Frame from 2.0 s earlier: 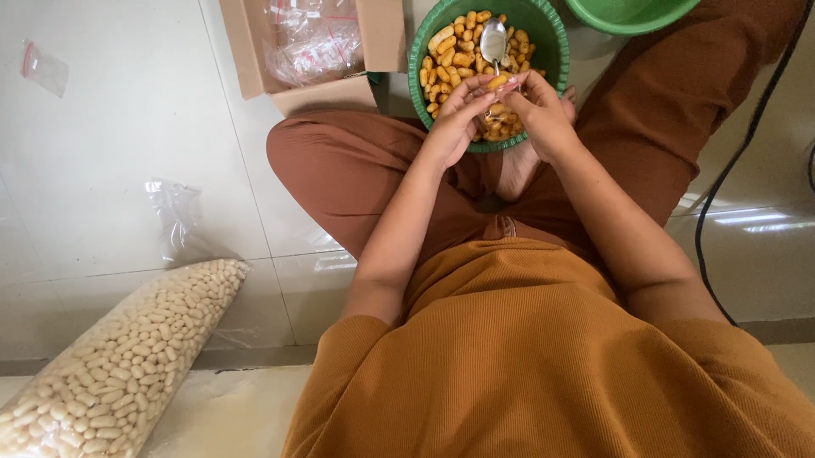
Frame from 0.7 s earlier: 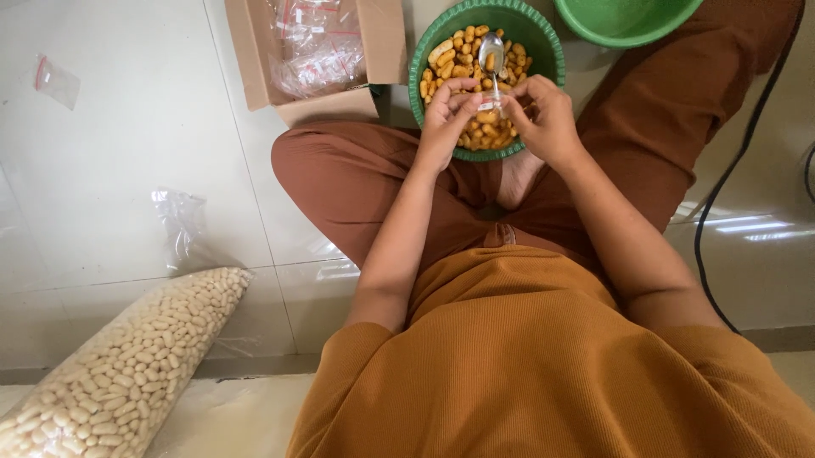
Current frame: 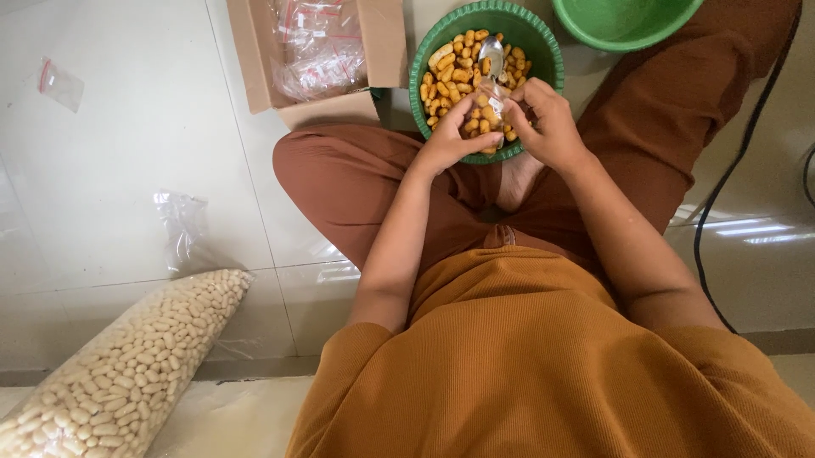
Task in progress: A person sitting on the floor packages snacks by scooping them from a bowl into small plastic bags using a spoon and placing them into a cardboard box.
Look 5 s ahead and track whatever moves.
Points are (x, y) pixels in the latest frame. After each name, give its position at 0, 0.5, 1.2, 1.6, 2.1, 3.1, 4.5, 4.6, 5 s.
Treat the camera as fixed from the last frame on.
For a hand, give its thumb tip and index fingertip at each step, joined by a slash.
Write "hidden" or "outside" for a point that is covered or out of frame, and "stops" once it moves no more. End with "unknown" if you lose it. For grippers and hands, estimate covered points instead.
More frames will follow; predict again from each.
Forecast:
small clear zip bag of snacks: (484, 122) (480, 130) (475, 125) (463, 104) (458, 95) (470, 114) (476, 125) stops
left hand: (498, 140)/(491, 98) (490, 153)/(493, 118) (485, 153)/(480, 106) (475, 131)/(462, 79) (468, 120)/(453, 74) (481, 133)/(474, 96) (488, 140)/(482, 107) (488, 143)/(485, 110) (488, 145)/(486, 113)
right hand: (511, 107)/(513, 108) (505, 113)/(507, 118) (498, 98)/(503, 105) (495, 94)/(498, 105) (487, 104)/(493, 114) (503, 112)/(506, 130) (511, 110)/(512, 124) stops

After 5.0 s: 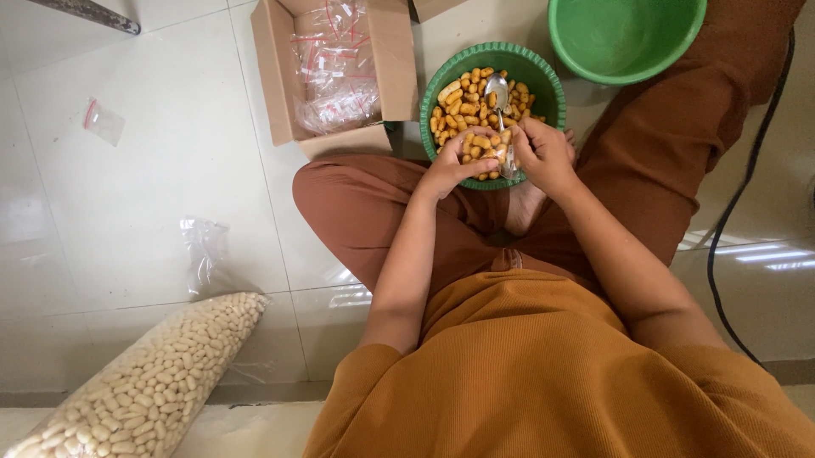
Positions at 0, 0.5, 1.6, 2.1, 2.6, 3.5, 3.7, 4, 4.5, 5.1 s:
small clear zip bag of snacks: (485, 149) (481, 137) (465, 109) (475, 123) outside outside outside outside stops
small clear zip bag with red seal: hidden hidden hidden hidden hidden hidden hidden hidden (346, 15) (441, 89)
left hand: (496, 165)/(494, 136) (492, 152)/(484, 122) (465, 125)/(456, 102) (473, 115)/(470, 101) (457, 95)/(461, 87) (442, 92)/(446, 92) (445, 102)/(443, 91) (444, 108)/(441, 99) (447, 102)/(446, 97) (442, 97)/(440, 88)
right hand: (517, 128)/(519, 149) (506, 140)/(512, 152) (495, 88)/(497, 90) (479, 70)/(480, 84) outside unknown

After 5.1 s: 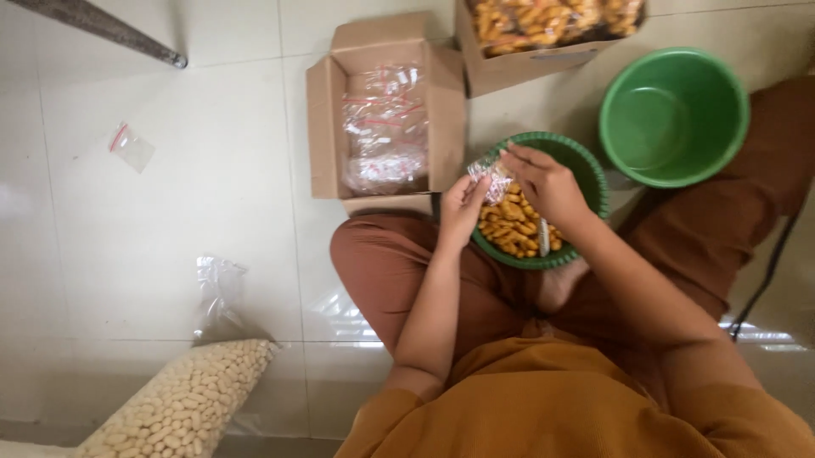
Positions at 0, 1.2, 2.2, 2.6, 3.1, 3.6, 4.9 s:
metal spoon: (542, 232) (542, 232) (542, 232) (542, 232) (542, 232) (542, 232) (620, 191)
small clear zip bag with red seal: (490, 176) (519, 222) (524, 224) (518, 218) (510, 211) (509, 204) (503, 200)
left hand: (488, 181)/(484, 170) (520, 214)/(521, 212) (536, 229)/(536, 200) (542, 224)/(525, 188) (526, 208)/(508, 199) (522, 202)/(505, 193) (518, 203)/(497, 188)
right hand: (519, 173)/(503, 160) (529, 229)/(528, 205) (536, 220)/(526, 213) (535, 214)/(527, 205) (549, 197)/(544, 193) (529, 199)/(542, 198) (597, 164)/(599, 165)

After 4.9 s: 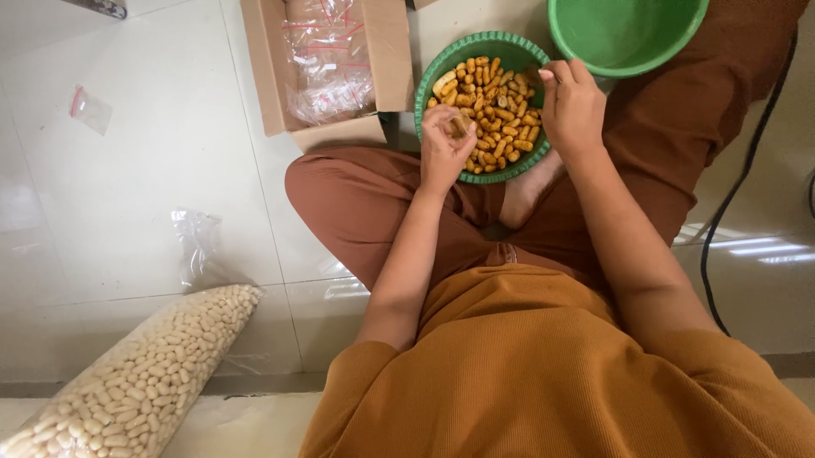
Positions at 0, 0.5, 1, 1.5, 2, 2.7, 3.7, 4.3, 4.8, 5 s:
metal spoon: (536, 79) (525, 96) (551, 85) (514, 106) (505, 98) (527, 99) (545, 85) (530, 101) (555, 85) (550, 87)
small clear zip bag with red seal: (456, 126) (457, 126) (459, 122) (468, 129) (463, 124) (449, 104) (454, 116) (447, 119) (457, 122) (460, 125)
left hand: (473, 128)/(447, 113) (476, 127)/(457, 110) (474, 128)/(450, 103) (480, 136)/(461, 109) (482, 125)/(456, 110) (466, 110)/(443, 98) (469, 127)/(450, 98) (467, 127)/(451, 100) (465, 128)/(457, 102) (472, 131)/(459, 101)
right hand: (545, 70)/(550, 73) (551, 81)/(530, 97) (608, 58)/(569, 75) (540, 80)/(522, 95) (527, 96)/(515, 92) (559, 94)/(547, 95) (561, 91)/(558, 85) (555, 82)/(534, 94) (611, 57)/(577, 72) (596, 61)/(564, 75)

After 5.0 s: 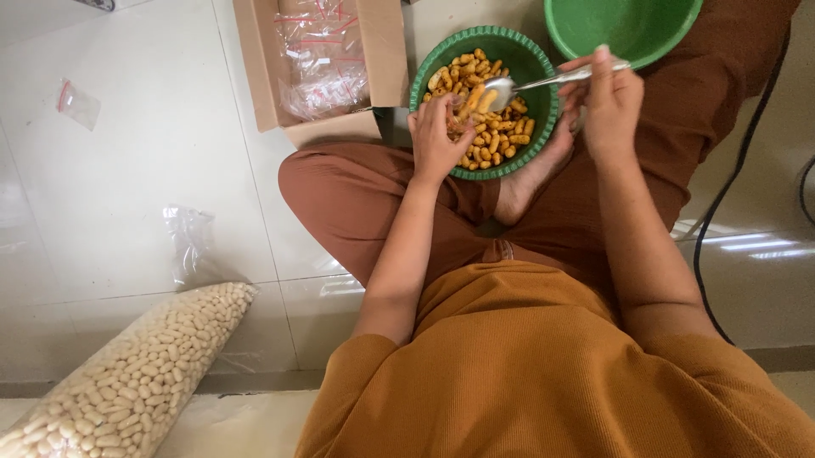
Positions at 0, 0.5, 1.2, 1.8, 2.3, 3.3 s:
metal spoon: (550, 80) (497, 116) (523, 58) (529, 86) (561, 68) (484, 114)
left hand: (470, 125)/(456, 95) (481, 120)/(463, 99) (461, 123)/(447, 102) (460, 117)/(446, 111) (466, 127)/(449, 105) (477, 123)/(458, 104)
right hand: (596, 54)/(563, 68) (519, 126)/(505, 117) (537, 60)/(533, 55) (565, 55)/(538, 76) (621, 34)/(580, 56) (502, 116)/(498, 114)

